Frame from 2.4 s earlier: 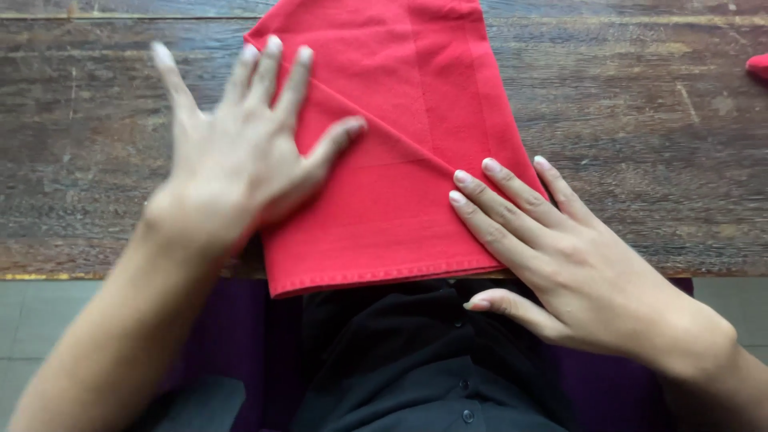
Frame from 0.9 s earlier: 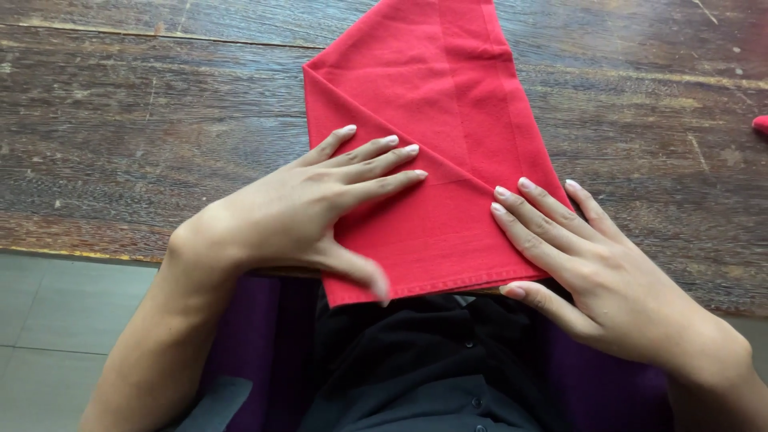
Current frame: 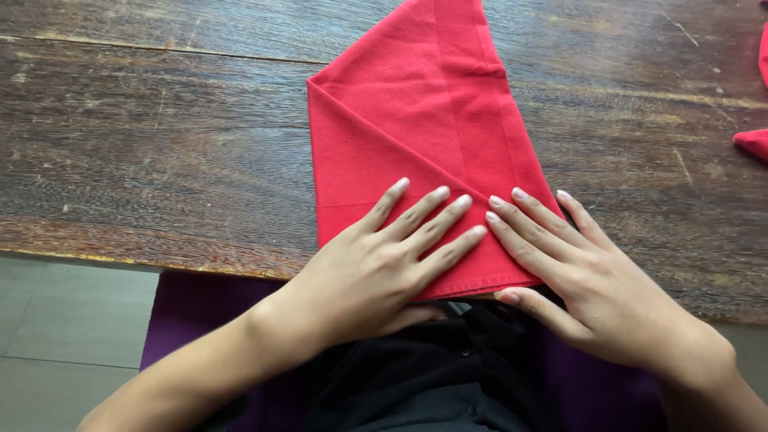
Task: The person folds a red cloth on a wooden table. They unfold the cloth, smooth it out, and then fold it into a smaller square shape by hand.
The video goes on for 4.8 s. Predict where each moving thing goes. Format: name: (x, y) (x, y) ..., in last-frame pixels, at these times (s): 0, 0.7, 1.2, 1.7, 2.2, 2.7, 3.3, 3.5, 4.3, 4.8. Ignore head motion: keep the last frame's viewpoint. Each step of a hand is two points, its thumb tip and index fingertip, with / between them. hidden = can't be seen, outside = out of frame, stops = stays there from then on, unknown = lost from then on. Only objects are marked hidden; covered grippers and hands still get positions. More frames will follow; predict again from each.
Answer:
red cloth napkin: (426, 156) (426, 156) (427, 157) (425, 160) (428, 161) (423, 163) (424, 161) (474, 188) (420, 175) (410, 174)
left hand: (441, 306)/(479, 232) (363, 323)/(407, 269) (361, 321)/(408, 270) (403, 317)/(421, 241) (425, 248)/(425, 160) (351, 153)/(335, 99) (471, 342)/(498, 245) (441, 366)/(486, 286) (348, 322)/(376, 243) (383, 295)/(425, 256)
right hand: (505, 300)/(487, 218) (503, 298)/(485, 216) (503, 300)/(486, 217) (499, 306)/(484, 218) (442, 375)/(450, 262) (497, 350)/(508, 253) (502, 342)/(514, 254) (513, 381)/(522, 300) (537, 234)/(532, 228) (574, 208)/(563, 217)

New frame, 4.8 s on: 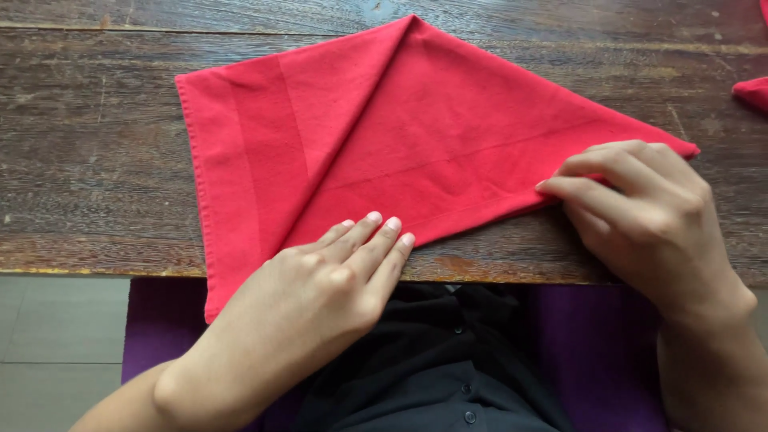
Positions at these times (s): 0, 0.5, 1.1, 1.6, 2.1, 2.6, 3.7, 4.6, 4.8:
red cloth napkin: (384, 150) (386, 147) (387, 146) (385, 175) (366, 179) (356, 168) (394, 154) (408, 153) (445, 133)
left hand: (363, 283)/(405, 238) (349, 287)/(403, 241) (424, 290)/(440, 205) (399, 181)/(419, 136) (380, 168)/(372, 87) (401, 279)/(391, 221) (410, 279)/(454, 211) (382, 221)/(411, 171) (385, 225)/(403, 166)
right hand: (563, 176)/(551, 186) (676, 150)/(681, 139) (677, 130)/(697, 104) (539, 169)/(511, 156) (335, 320)/(308, 309) (491, 242)/(492, 154) (556, 201)/(515, 154) (493, 236)/(480, 195) (543, 193)/(526, 158)

